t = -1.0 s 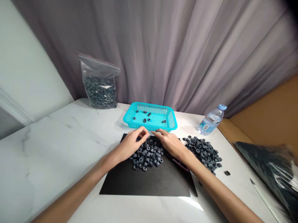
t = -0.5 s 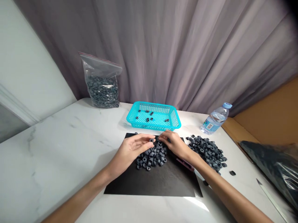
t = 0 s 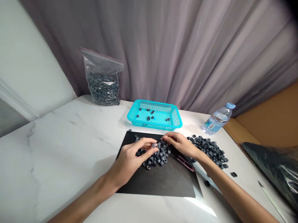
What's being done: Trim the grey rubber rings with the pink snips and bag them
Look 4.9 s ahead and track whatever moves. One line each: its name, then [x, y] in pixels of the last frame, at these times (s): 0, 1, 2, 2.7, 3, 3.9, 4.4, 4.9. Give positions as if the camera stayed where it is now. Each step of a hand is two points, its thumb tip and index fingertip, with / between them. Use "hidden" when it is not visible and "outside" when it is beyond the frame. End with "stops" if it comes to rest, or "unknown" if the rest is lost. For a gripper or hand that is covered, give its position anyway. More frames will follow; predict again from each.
left hand: [156, 151]/[157, 145] [157, 143]/[160, 140] [153, 139]/[160, 141] [150, 125]/[150, 126] [154, 113]/[154, 113] [138, 131]/[139, 130] [151, 137]/[151, 142] [153, 138]/[153, 144]
right hand: [163, 137]/[161, 141] [165, 136]/[164, 138] [167, 136]/[167, 139] [182, 146]/[182, 147] [178, 150]/[177, 151] [169, 143]/[172, 145] stops

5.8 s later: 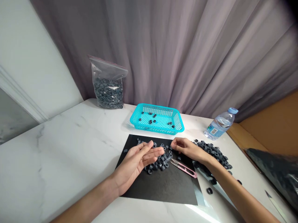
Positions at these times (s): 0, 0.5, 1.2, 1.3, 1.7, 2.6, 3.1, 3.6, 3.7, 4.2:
grey rubber ring: hidden hidden hidden hidden hidden [165, 145] [160, 151] [162, 146] stops
left hand: [154, 142]/[153, 148] [154, 141]/[154, 147] [155, 141]/[154, 147] [155, 141]/[154, 147] [157, 146]/[158, 147] [154, 143]/[162, 145] [160, 150]/[161, 151] [159, 149]/[156, 150] [159, 149]/[157, 148] [157, 146]/[161, 143]
right hand: [170, 145]/[173, 148] [170, 145]/[173, 149] [170, 145]/[173, 148] [170, 145]/[173, 148] [170, 145]/[173, 148] [167, 142]/[167, 145] [162, 148]/[162, 152] [165, 146]/[166, 144] [166, 146]/[165, 143] [168, 147]/[165, 141]

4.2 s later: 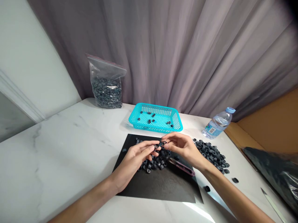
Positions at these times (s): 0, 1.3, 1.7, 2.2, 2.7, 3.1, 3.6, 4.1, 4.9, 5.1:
grey rubber ring: [156, 147] hidden [147, 157] [146, 158] hidden hidden hidden hidden hidden hidden
grey rubber ring: [161, 144] hidden [149, 150] [149, 151] [143, 146] hidden hidden hidden hidden hidden
grey rubber ring: [164, 143] [160, 147] [152, 150] [154, 151] [148, 144] hidden hidden hidden hidden hidden
left hand: [155, 146]/[160, 143] [154, 148]/[156, 147] [150, 144]/[159, 148] [151, 145]/[161, 149] [152, 136]/[156, 141] [157, 115]/[156, 113] [159, 142]/[164, 140] [157, 143]/[162, 145] [157, 141]/[164, 149] [158, 142]/[163, 148]
right hand: [166, 147]/[164, 140] [162, 151]/[160, 145] [167, 147]/[164, 144] [178, 157]/[175, 154] [169, 152]/[172, 151] [169, 149]/[170, 150] [163, 147]/[162, 147] [168, 142]/[168, 140] [164, 147]/[161, 146] [170, 140]/[162, 140]

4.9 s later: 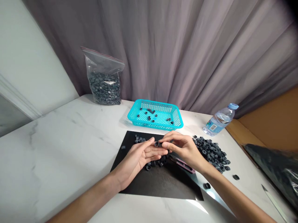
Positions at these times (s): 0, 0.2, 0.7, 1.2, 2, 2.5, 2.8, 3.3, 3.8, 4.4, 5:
left hand: [156, 138]/[164, 146] [157, 139]/[163, 145] [155, 137]/[163, 144] [167, 151]/[166, 146] [163, 147]/[161, 146] [150, 113]/[149, 112] [145, 126]/[144, 127] [138, 136]/[138, 136] [139, 138]/[137, 135] [146, 141]/[147, 134] [151, 151]/[151, 138]
right hand: [164, 145]/[161, 143] [169, 137]/[162, 137] [170, 148]/[165, 140] [168, 146]/[166, 144] [179, 137]/[180, 139] [206, 141]/[202, 142] [181, 143]/[178, 142] [170, 146]/[169, 146] [172, 146]/[172, 147] [167, 143]/[167, 144] [167, 142]/[168, 142]

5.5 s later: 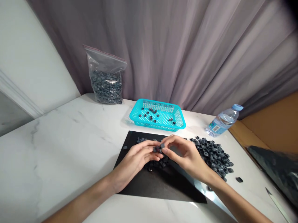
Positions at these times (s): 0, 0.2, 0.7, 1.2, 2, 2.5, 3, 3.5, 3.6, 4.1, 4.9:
grey rubber ring: [156, 149] [147, 152] [150, 155] [150, 156] [151, 157] [150, 157] hidden hidden hidden [148, 155] hidden
grey rubber ring: [162, 146] [162, 147] [154, 156] [154, 162] [155, 160] [155, 160] [161, 153] [161, 151] [160, 152] [159, 153] hidden
left hand: [155, 146]/[162, 145] [154, 143]/[162, 146] [153, 140]/[163, 148] [154, 142]/[167, 152] [155, 145]/[164, 152] [155, 149]/[162, 151] [158, 148]/[162, 148] [158, 149]/[160, 147] [156, 147]/[159, 147] [150, 140]/[160, 146] [156, 108]/[155, 107]
right hand: [165, 149]/[165, 149] [165, 151]/[164, 151] [168, 145]/[167, 146] [162, 157]/[158, 158] [159, 163]/[161, 161] [161, 161]/[159, 162] [164, 151]/[163, 152] [173, 135]/[170, 136] [170, 141]/[168, 139] [164, 145]/[159, 143] [168, 139]/[167, 140]

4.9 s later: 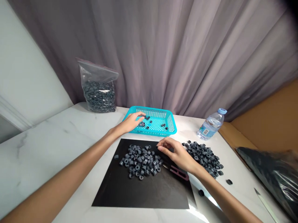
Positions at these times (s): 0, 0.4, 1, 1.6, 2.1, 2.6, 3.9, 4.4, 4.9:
grey rubber ring: hidden hidden [135, 150] [142, 155] [140, 152] [143, 155] [129, 158] [128, 159] [130, 161]
grey rubber ring: hidden [159, 138] [153, 147] [150, 154] [150, 153] [147, 154] [133, 156] [133, 157] [134, 159]
left hand: [147, 117]/[147, 115] [122, 153]/[124, 148] [132, 151]/[134, 150] [143, 157]/[141, 152] [138, 150]/[142, 148] [141, 153]/[147, 153] [137, 152]/[143, 152] [136, 154]/[145, 154] [135, 150]/[147, 155]
right hand: [159, 147]/[159, 148] [161, 138]/[160, 140] [155, 146]/[153, 147] [152, 155]/[150, 153] [153, 155]/[152, 153] [152, 157]/[148, 155] [149, 149]/[145, 145] [148, 148]/[150, 150] [149, 149]/[150, 150]

